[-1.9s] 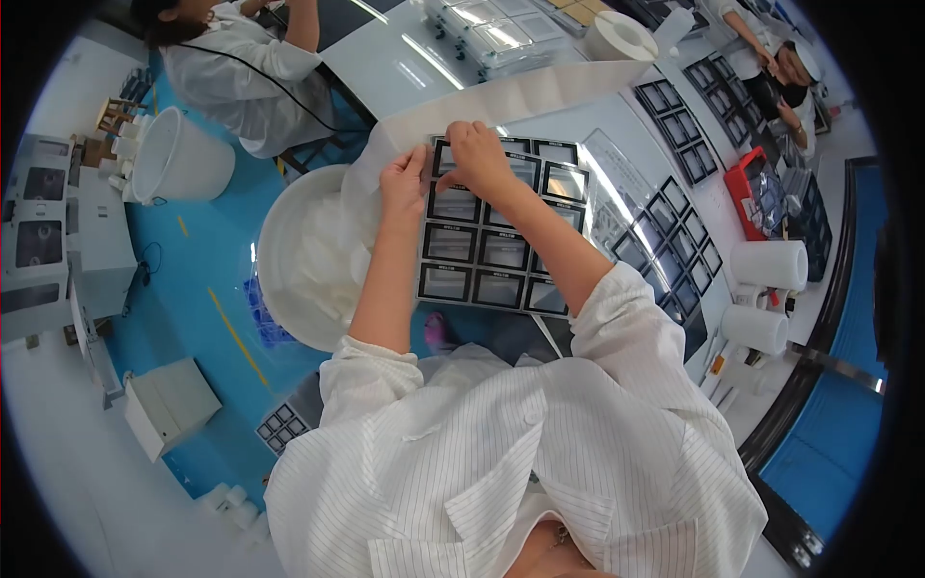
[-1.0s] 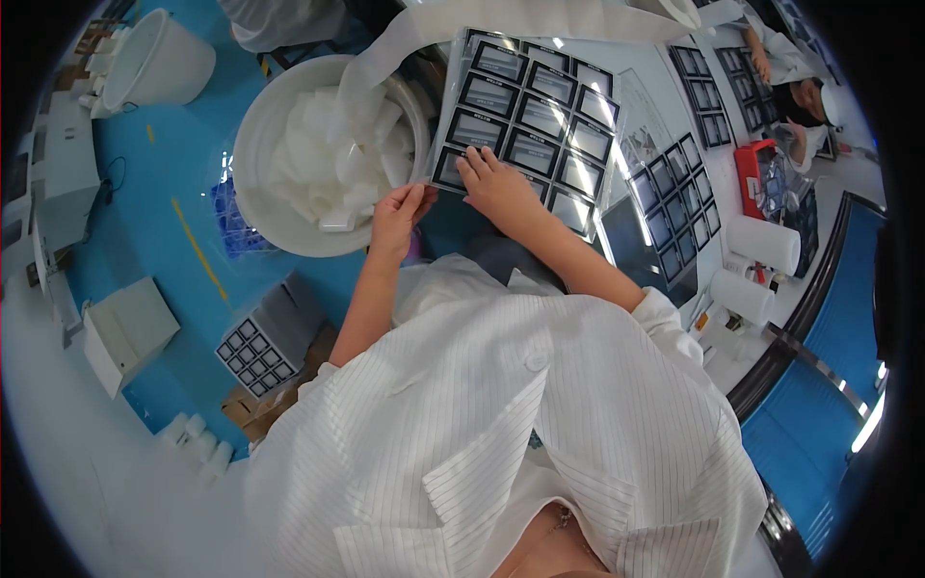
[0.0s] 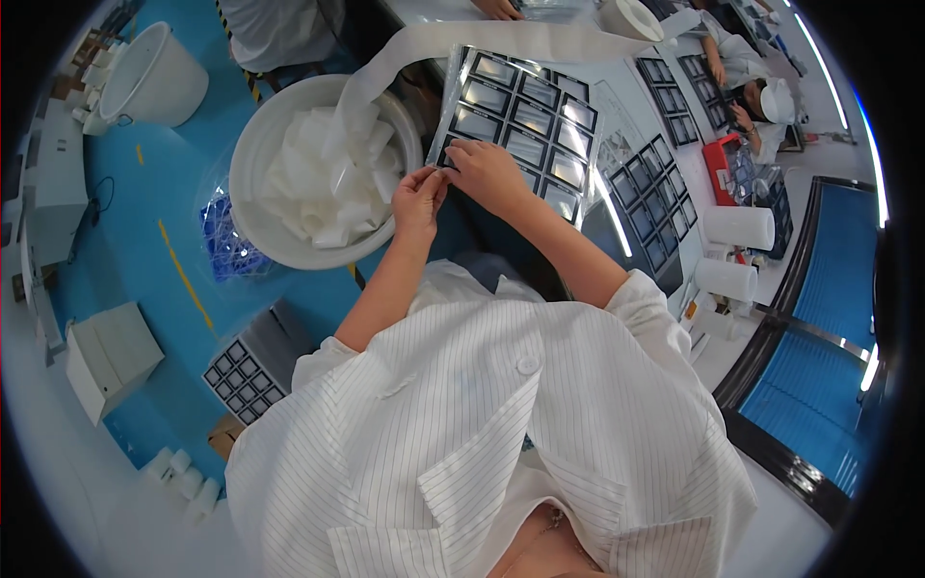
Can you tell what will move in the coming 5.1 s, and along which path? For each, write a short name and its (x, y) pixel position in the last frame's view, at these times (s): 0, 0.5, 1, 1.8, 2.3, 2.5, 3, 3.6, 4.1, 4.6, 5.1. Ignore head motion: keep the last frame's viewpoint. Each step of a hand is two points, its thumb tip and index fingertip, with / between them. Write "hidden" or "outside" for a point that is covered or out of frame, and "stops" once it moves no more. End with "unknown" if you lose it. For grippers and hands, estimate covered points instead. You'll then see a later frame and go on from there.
clear sheet with black printed frames: (517, 131) (524, 130) (533, 129) (533, 132) (546, 127) (553, 135) (578, 184) (604, 304) (625, 328) (620, 326) (625, 337)
left hand: (437, 172)/(432, 166) (435, 170)/(436, 166) (439, 155)/(450, 149) (446, 159)/(454, 156) (435, 146)/(441, 146) (412, 143)/(405, 144) (520, 208)/(521, 206) (563, 340)/(558, 345) (585, 357)/(583, 359) (590, 330)/(587, 332) (598, 334)/(599, 329)
right hand: (451, 173)/(453, 155) (445, 175)/(445, 171) (457, 153)/(453, 137) (463, 167)/(463, 157) (459, 160)/(461, 152) (475, 178)/(477, 170) (649, 236)/(648, 243) (641, 328)/(655, 325) (592, 372)/(605, 356) (593, 368)/(602, 359) (596, 349)/(606, 344)

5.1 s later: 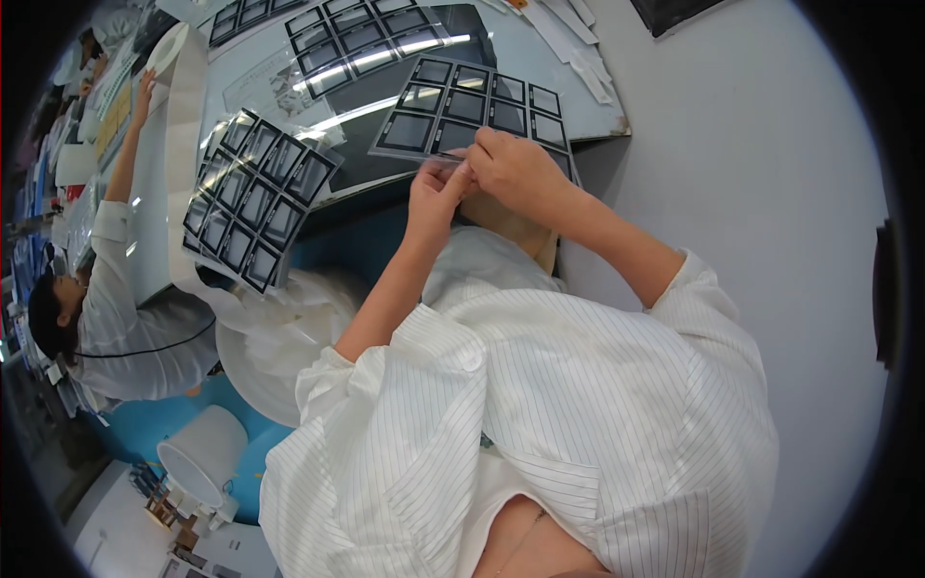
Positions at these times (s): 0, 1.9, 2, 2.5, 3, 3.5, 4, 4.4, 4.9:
clear sheet with black printed frames: (483, 127) (467, 137) (466, 135) (464, 149) (468, 149) (474, 149) (473, 155) (467, 161) (459, 151)
clear plastic trim lattice: hidden (443, 173) (446, 166) (449, 166) (486, 165) (511, 156) (525, 146) (530, 148) (513, 141)
left hand: (466, 166)/(468, 157) (413, 153)/(416, 145) (415, 152)/(417, 144) (416, 169)/(417, 155) (429, 171)/(430, 139) (423, 173)/(434, 159) (419, 182)/(426, 164) (411, 164)/(417, 156) (408, 162)/(408, 145)
right hand: (485, 173)/(481, 160) (467, 185)/(475, 177) (471, 178)/(480, 170) (472, 171)/(477, 164) (492, 159)/(459, 136) (486, 153)/(450, 148) (497, 127)/(448, 129) (485, 133)/(439, 137) (478, 122)/(437, 126)

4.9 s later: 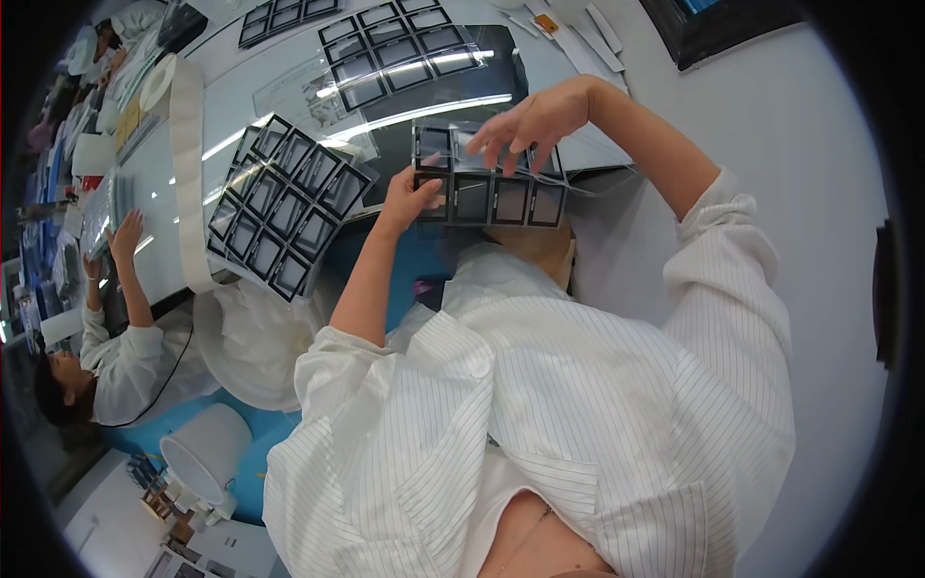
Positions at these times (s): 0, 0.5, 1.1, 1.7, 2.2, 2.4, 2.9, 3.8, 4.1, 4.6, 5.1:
clear sheet with black printed frames: (490, 173) (487, 186) (480, 189) (466, 168) (473, 159) (476, 161) (467, 164) (473, 163) (479, 171) (481, 24) (387, 41)
clear plastic trim lattice: (549, 173) (547, 105) (638, 197) (639, 218) (607, 381) (580, 364) hidden hidden hidden hidden hidden
left hand: (441, 181)/(441, 163) (435, 172)/(442, 170) (411, 172)/(419, 171) (407, 141)/(408, 147) (415, 138)/(414, 145) (416, 142)/(415, 147) (407, 141)/(405, 148) (423, 150)/(423, 156) (452, 183)/(455, 174) (403, 106)/(431, 100) (322, 82)/(323, 93)
right hand: (520, 154)/(477, 151) (615, 46)/(559, 38) (788, 155)/(741, 105) (737, 217)/(700, 187) (691, 361)/(668, 323) (630, 314)/(618, 306) (478, 313)/(498, 296) (544, 227)/(564, 215) (520, 175)/(521, 148) outside (440, 7)/(447, 4)

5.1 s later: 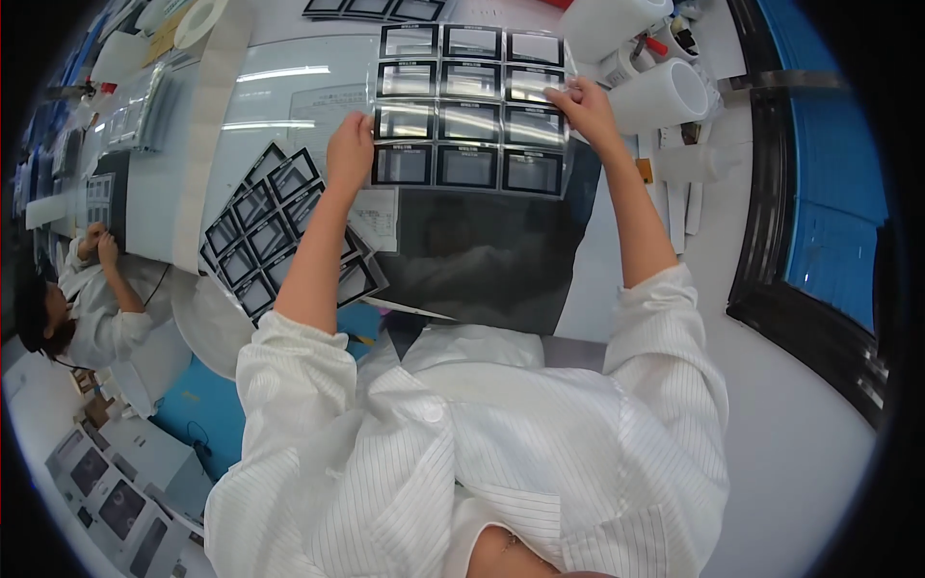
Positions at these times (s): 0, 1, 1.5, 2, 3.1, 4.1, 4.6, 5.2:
clear sheet with black printed frames: (282, 238) (282, 238) (282, 238) (284, 247) (543, 338) (505, 333) (503, 347) (501, 360)
left hand: (375, 121)/(373, 131) (392, 129)/(380, 134) (386, 145)/(371, 139) (244, 269)/(216, 277) (501, 346)/(502, 345) (497, 353)/(509, 340) (468, 313)/(482, 295) (467, 331)/(479, 314)
right hand: (550, 94)/(559, 88) (543, 109)/(557, 108) (500, 130)/(511, 116) (327, 178)/(340, 169) (508, 357)/(523, 308) (502, 316)/(509, 304) (471, 359)/(483, 332) (478, 358)/(483, 344)

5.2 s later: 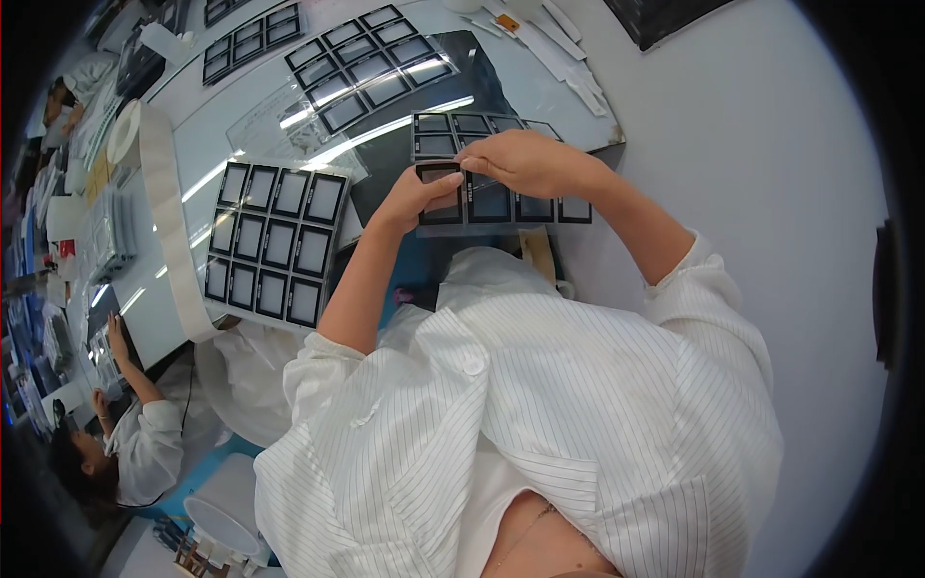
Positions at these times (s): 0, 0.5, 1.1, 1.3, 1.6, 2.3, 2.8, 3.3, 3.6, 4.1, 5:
clear sheet with black printed frames: (500, 173) (511, 176) (518, 171) (516, 168) (507, 176) (469, 166) (459, 167) (452, 180) (451, 194) (484, 199) (510, 231)
clear plastic trim lattice: hidden (530, 146) (520, 169) (512, 178) (516, 164) (521, 162) (497, 135) (475, 107) (448, 131) (557, 111) (628, 143)
left hand: (458, 181)/(461, 169) (475, 191)/(484, 173) (488, 184)/(493, 167) (488, 188)/(494, 170) (485, 199)/(496, 179) (492, 172)/(504, 158) (483, 181)/(487, 155) (410, 231)/(415, 195) (378, 175)/(409, 172) (431, 208)/(445, 189) (448, 230)/(479, 203)
right hand: (472, 160)/(473, 163) (505, 130)/(508, 142) (522, 206)/(494, 161) (526, 220)/(495, 169) (523, 189)/(495, 150) (440, 102)/(429, 132) (476, 41)/(461, 73) (517, 71)/(510, 106) (514, 125)/(506, 150) (633, 30)/(603, 64) (693, 149)/(683, 110)

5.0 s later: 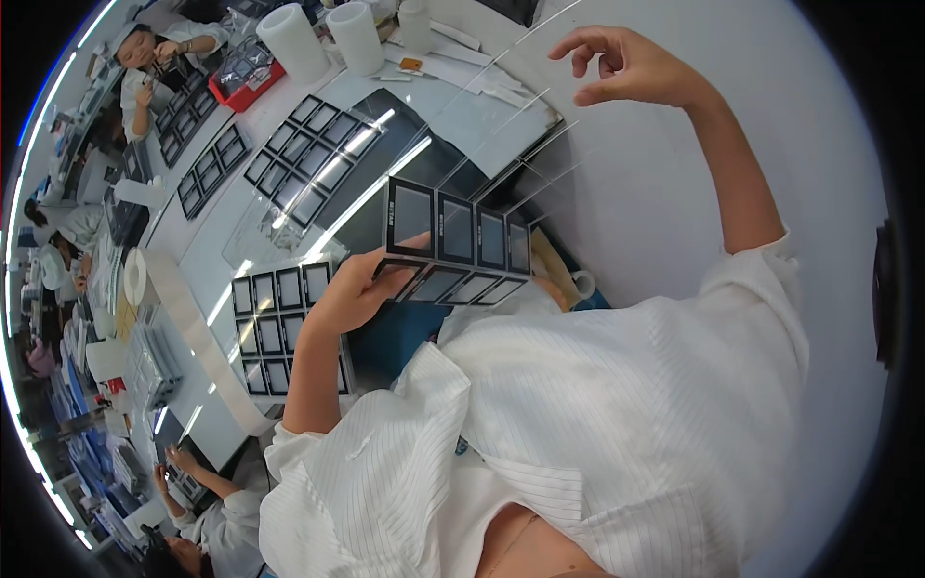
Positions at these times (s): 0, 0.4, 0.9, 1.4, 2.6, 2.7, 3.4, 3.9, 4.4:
clear sheet with black printed frames: (457, 257) (453, 253) (456, 250) (383, 256) (386, 256) (381, 256) (333, 203) (341, 121) (308, 155)
clear plastic trim lattice: (523, 130) (536, 138) (554, 174) (665, 278) (540, 309) hidden hidden hidden hidden
left hand: (406, 277)/(423, 244) (412, 278)/(434, 240) (406, 295)/(427, 257) (290, 226)/(295, 184) (332, 221)/(332, 211) (326, 222)/(327, 214) (255, 240)/(295, 219) (327, 195)/(335, 201) (290, 212)/(293, 226)
right hand: (579, 100)/(562, 68) (590, 61)/outside (590, 106)/(593, 116) (667, 232)/(671, 243) (519, 292)/(532, 282) (519, 278)/(532, 269) (383, 132)/(369, 129) (355, 52)/(361, 62) (333, 105)/(346, 104)

